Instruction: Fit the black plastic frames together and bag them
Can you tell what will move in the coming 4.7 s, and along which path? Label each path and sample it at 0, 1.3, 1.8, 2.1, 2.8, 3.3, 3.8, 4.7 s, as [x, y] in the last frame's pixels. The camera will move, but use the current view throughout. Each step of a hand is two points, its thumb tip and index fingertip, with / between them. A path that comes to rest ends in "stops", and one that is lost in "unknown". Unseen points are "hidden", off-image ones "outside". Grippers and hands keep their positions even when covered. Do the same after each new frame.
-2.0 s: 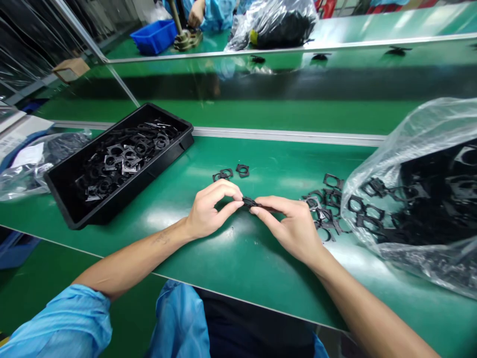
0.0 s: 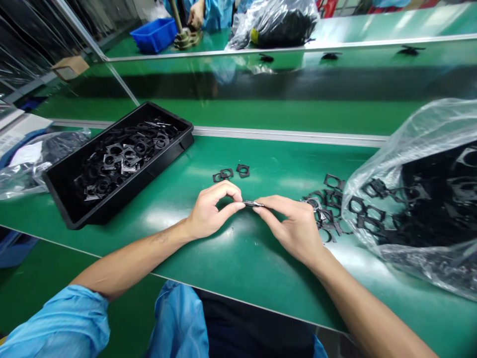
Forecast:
left hand: [245, 203]/[239, 204] [245, 202]/[246, 200] [247, 201]/[242, 201] [247, 205]/[239, 207] [249, 201]/[241, 201] [247, 204]/[245, 207] [251, 208]/[247, 210] [251, 207]/[244, 216]
right hand: [256, 206]/[247, 207] [259, 204]/[248, 202] [254, 205]/[251, 204] [252, 206]/[253, 205] [251, 203]/[255, 206] [253, 205]/[252, 212] [250, 207]/[255, 215] [252, 211]/[257, 217]

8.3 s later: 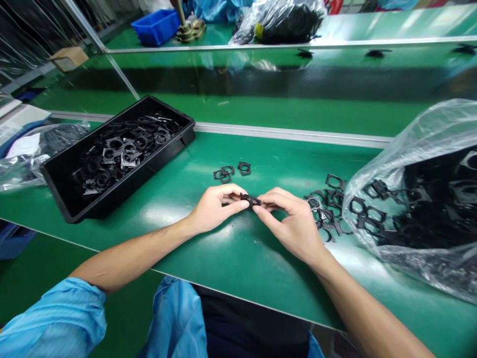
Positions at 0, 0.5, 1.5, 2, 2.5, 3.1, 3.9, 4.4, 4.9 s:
right hand: [255, 203]/[251, 206] [254, 202]/[252, 211] [255, 204]/[260, 215] [252, 205]/[256, 211] [253, 205]/[257, 214] [252, 205]/[255, 214] [255, 206]/[252, 199] [254, 205]/[257, 198] [249, 206]/[250, 209]

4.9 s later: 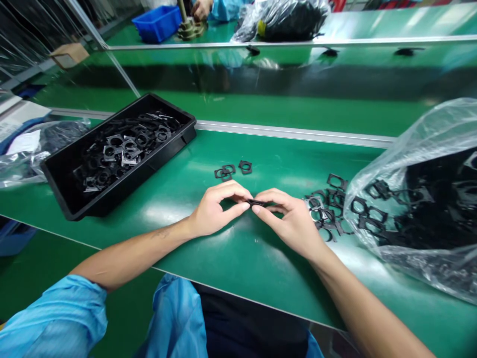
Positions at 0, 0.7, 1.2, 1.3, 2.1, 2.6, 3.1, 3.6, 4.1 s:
left hand: [251, 204]/[251, 201] [247, 202]/[249, 202] [248, 203]/[248, 203] [249, 203]/[247, 204] [249, 203]/[249, 202] [249, 202]/[250, 200] [248, 201]/[253, 201] [243, 191]/[247, 184] unknown
right hand: [250, 205]/[251, 208] [249, 208]/[248, 217] [249, 208]/[247, 216] [250, 208]/[248, 216] [255, 204]/[246, 206] [255, 202]/[248, 202] [255, 197]/[252, 198] [258, 205]/[251, 205] [322, 197]/[316, 193]

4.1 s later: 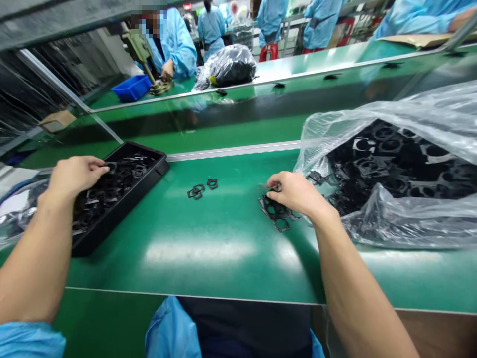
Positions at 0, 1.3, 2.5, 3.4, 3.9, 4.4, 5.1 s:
black plastic ring insert: [212, 184] [208, 194] [213, 208] stops
black plastic square frame: [274, 188] [218, 202] [214, 209] stops
right hand: [271, 191]/[266, 189] [219, 202]/[222, 195] [211, 202]/[211, 201] [210, 202]/[209, 204] [208, 210]/[210, 206] [211, 205]/[210, 205] [213, 205]/[212, 206]

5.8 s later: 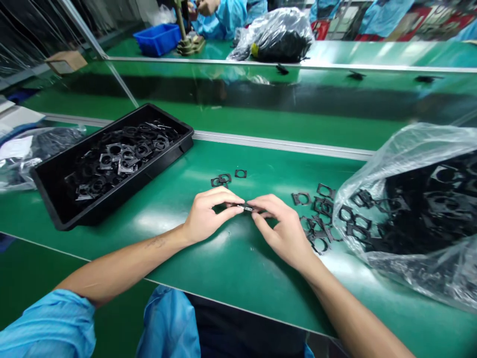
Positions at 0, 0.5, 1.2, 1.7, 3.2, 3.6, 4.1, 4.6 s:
black plastic ring insert: [247, 208] [246, 210] [246, 211] [244, 219] [247, 211] stops
black plastic square frame: [248, 209] [247, 211] [247, 213] [245, 220] [248, 212] stops
left hand: [243, 207]/[244, 205] [244, 209]/[245, 208] [244, 205]/[243, 202] [245, 210]/[241, 215] [246, 205]/[240, 206] [246, 210]/[240, 211] [246, 214]/[245, 214] [248, 213]/[244, 215]
right hand: [252, 208]/[245, 206] [254, 209]/[245, 209] [250, 211]/[253, 212] [246, 217]/[249, 218] [249, 211]/[249, 216] [250, 211]/[250, 217] [246, 215]/[247, 224] [245, 217]/[248, 222]

